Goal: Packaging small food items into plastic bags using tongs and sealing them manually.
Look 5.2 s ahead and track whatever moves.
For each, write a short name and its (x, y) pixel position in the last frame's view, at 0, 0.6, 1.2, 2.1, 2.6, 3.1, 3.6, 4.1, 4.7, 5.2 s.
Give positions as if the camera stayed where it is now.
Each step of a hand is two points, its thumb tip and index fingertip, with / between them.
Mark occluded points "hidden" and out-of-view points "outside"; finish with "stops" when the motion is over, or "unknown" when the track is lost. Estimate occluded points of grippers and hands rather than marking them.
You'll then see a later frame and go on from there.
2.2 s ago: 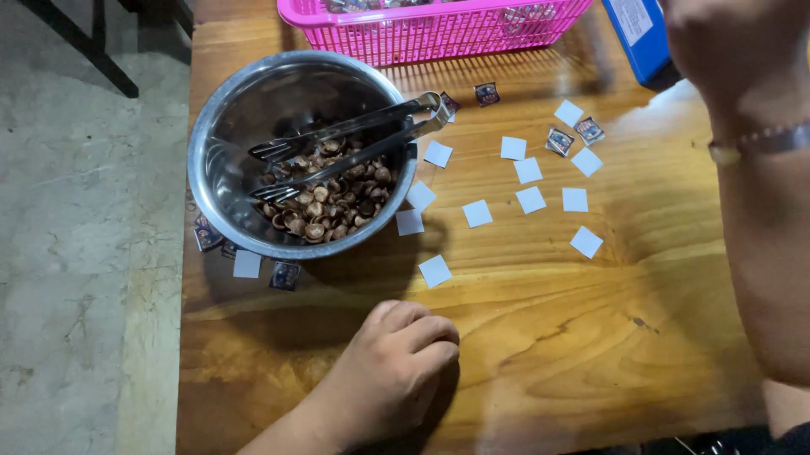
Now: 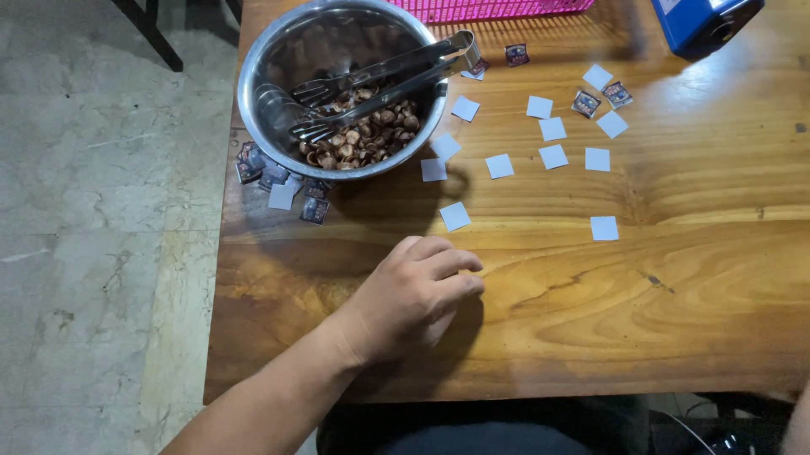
clear plastic bag: hidden (511, 235) (484, 270) (521, 227) (521, 207) (523, 218) (478, 196) (449, 222) (496, 189) (493, 227)
left hand: (463, 288)/(475, 287) (490, 241)/(488, 193) (489, 239)/(468, 250) (478, 243)/(469, 226) (470, 222)/(461, 226) (459, 218)/(462, 212) (475, 228)/(437, 237) (510, 285)/(459, 281) (478, 231)/(477, 231) (490, 275)/(474, 286)
right hand: (772, 162)/(753, 170) (535, 231)/(546, 228) (527, 245)/(529, 223) (592, 182)/(582, 188) (599, 172)/(595, 194) (593, 179)/(592, 176) (580, 194)/(589, 181) (482, 292)/(476, 286) (496, 267)/(494, 261) (496, 262)/(514, 277)

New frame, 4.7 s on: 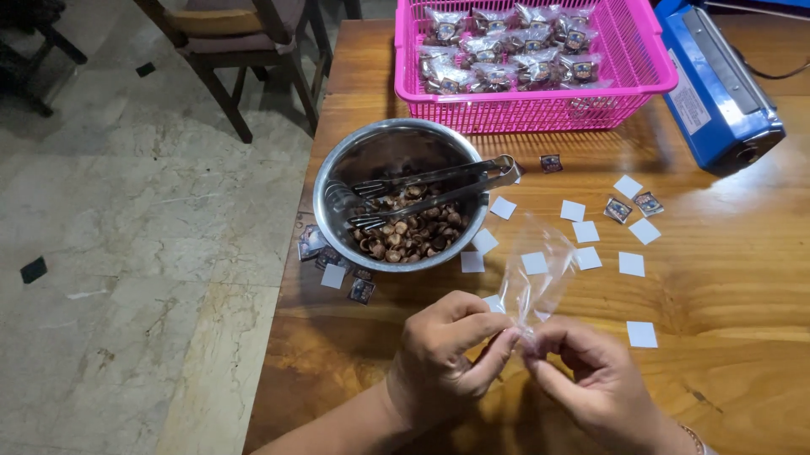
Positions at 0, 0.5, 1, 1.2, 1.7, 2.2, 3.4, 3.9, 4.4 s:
clear plastic bag: (532, 288) (528, 322) (540, 345) (540, 333) (538, 325) (523, 323) (519, 336) (532, 389) (538, 426)
left hand: (515, 330)/(514, 329) (524, 370)/(508, 379) (511, 365)/(502, 357) (512, 362)/(501, 346) (506, 348)/(504, 342) (504, 363)/(525, 333) (489, 349)/(490, 348) (515, 386)/(518, 357) (505, 405)/(486, 405)
right hand: (530, 360)/(528, 354) (530, 356)/(548, 373) (554, 401)/(560, 399) (536, 383)/(565, 379) (522, 367)/(554, 378) (534, 335)/(560, 352) (544, 395)/(540, 358) (551, 381)/(563, 397) (560, 404)/(562, 411)

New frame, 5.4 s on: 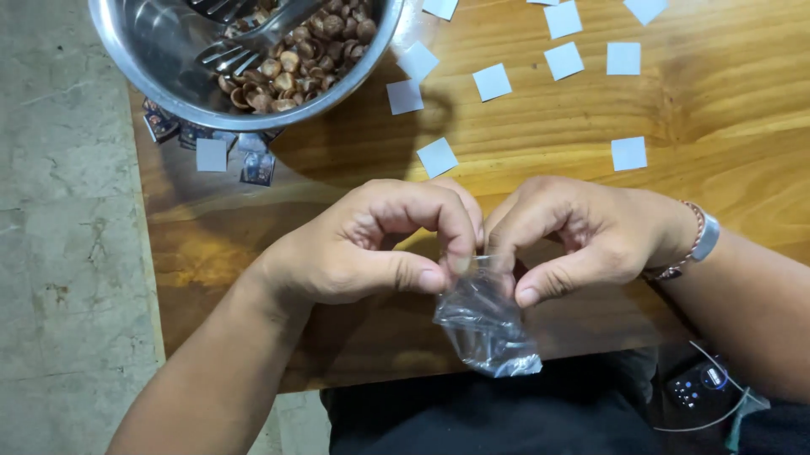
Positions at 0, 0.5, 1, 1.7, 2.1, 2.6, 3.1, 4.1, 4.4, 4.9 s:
clear plastic bag: (486, 324) (441, 346) (473, 317) (487, 148) (478, 148) (447, 169) (420, 158) (426, 148) stops
metal tongs: (266, 19) (266, 19) (266, 19) (266, 19) (266, 19) (266, 19) (266, 19) outside outside outside
left hand: (448, 284)/(451, 274) (457, 309)/(467, 301) (454, 297)/(467, 273) (427, 160)/(423, 138) (496, 216)/(464, 107) (457, 191)/(433, 111) (451, 184)/(410, 104) (450, 181)/(415, 99) (454, 182)/(417, 100) (455, 176)/(410, 94)
right hand: (521, 306)/(508, 310) (515, 349)/(495, 354) (488, 304)/(491, 300) (492, 184)/(479, 173) (488, 188)/(476, 137) (483, 238)/(475, 156) (305, 22)/outside outside outside outside

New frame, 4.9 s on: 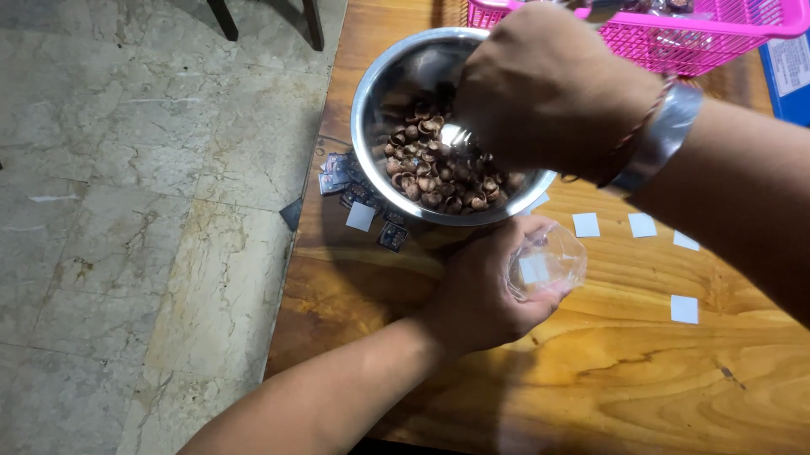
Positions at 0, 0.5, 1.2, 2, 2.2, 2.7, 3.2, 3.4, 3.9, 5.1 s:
clear plastic bag: (547, 262) (543, 262) (539, 268) (545, 280) (547, 281) (545, 281) (551, 282) (552, 287) (548, 283) (568, 280)
metal tongs: (466, 136) (605, 124) (689, 223) (624, 290) (630, 287) (688, 258) (691, 289) (632, 301) (683, 288) (675, 261)
bunch of chocolate cereal shells: hidden (504, 134) (513, 293) (517, 290) (518, 289) (520, 288) (528, 292) (528, 292) (529, 294) (552, 299)
left hand: (567, 291)/(546, 223) (570, 294)/(553, 229) (570, 294)/(551, 231) (555, 302)/(551, 253) (561, 301)/(557, 253) (568, 307)/(562, 250) (572, 306)/(561, 251) (572, 311)/(561, 253) (569, 308)/(561, 253) (574, 328)/(575, 246)
right hand: (496, 100)/(518, 124) (633, 139)/(581, 108) (719, 249)/(671, 181) (657, 305)/(621, 248) (669, 301)/(625, 255) (750, 285)/(695, 229) (738, 314)/(700, 236) (671, 325)/(639, 258) (736, 309)/(705, 248) (597, 305)/(601, 265)

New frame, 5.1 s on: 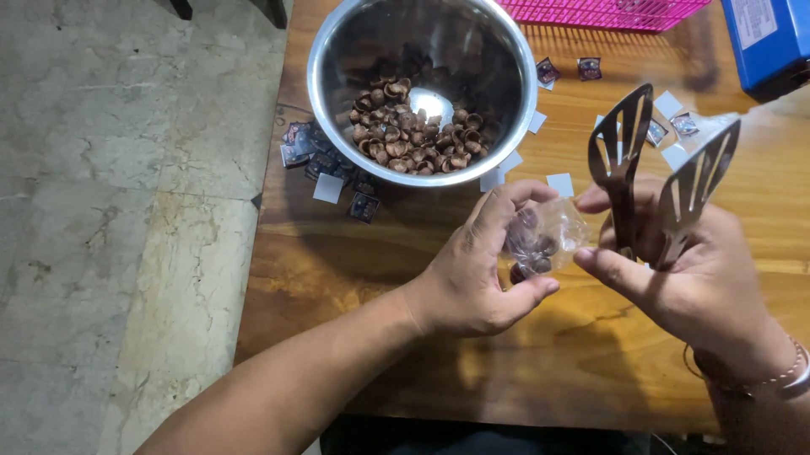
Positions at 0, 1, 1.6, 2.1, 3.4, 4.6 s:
clear plastic bag: (544, 236) (546, 308) (558, 268) (522, 266) (510, 230) (503, 225)
metal tongs: (648, 209) (644, 268) (618, 249) (568, 248) (466, 95) (628, 173)
bunch of chocolate cereal shells: (529, 257) (548, 324) (554, 272) hidden (489, 244) (484, 242)
left hand: (551, 284)/(549, 199) (536, 280)/(534, 271) (519, 272)/(558, 217) (531, 270)/(530, 212) (538, 269)/(532, 184) (535, 261)/(519, 179)
right hand: (574, 260)/(576, 220) (591, 309)/(580, 313) (592, 264)/(585, 261) (560, 278)/(542, 263) (512, 105)/(511, 93) (654, 218)/(615, 138)

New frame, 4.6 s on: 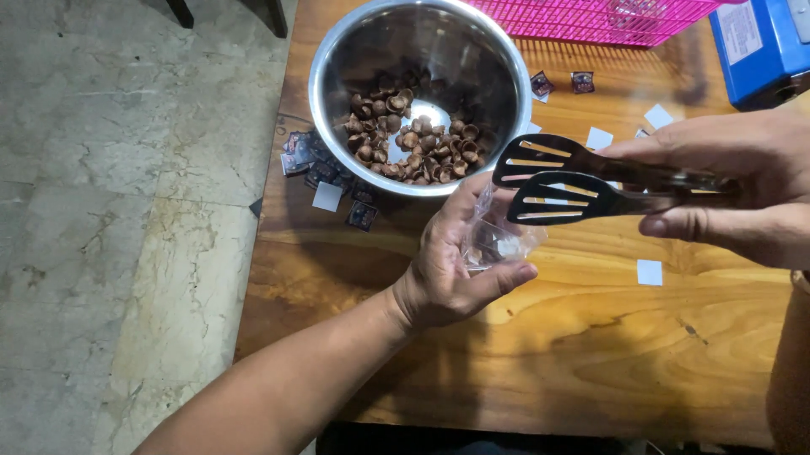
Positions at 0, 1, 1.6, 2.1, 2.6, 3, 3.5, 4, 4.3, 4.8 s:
metal tongs: (620, 185) (381, 130) (553, 78) (636, 165) (627, 150) (504, 52) (365, 85) (441, 72) (588, 86) (639, 158)
left hand: (530, 270)/(515, 189) (526, 276)/(522, 192) (523, 266)/(506, 180) (523, 264)/(505, 180) (524, 265)/(504, 177) (530, 270)/(513, 185) (528, 272)/(515, 188) (527, 264)/(508, 179) stops
right hand: (646, 228)/(607, 150) (409, 70)/(420, 92) (590, 102)/(547, 64) (676, 206)/(613, 132) (669, 197)/(611, 115) (548, 76)/(515, 34) (394, 40)/(402, 55) (501, 66)/(473, 63) (612, 115)/(576, 54) (672, 188)/(616, 106)

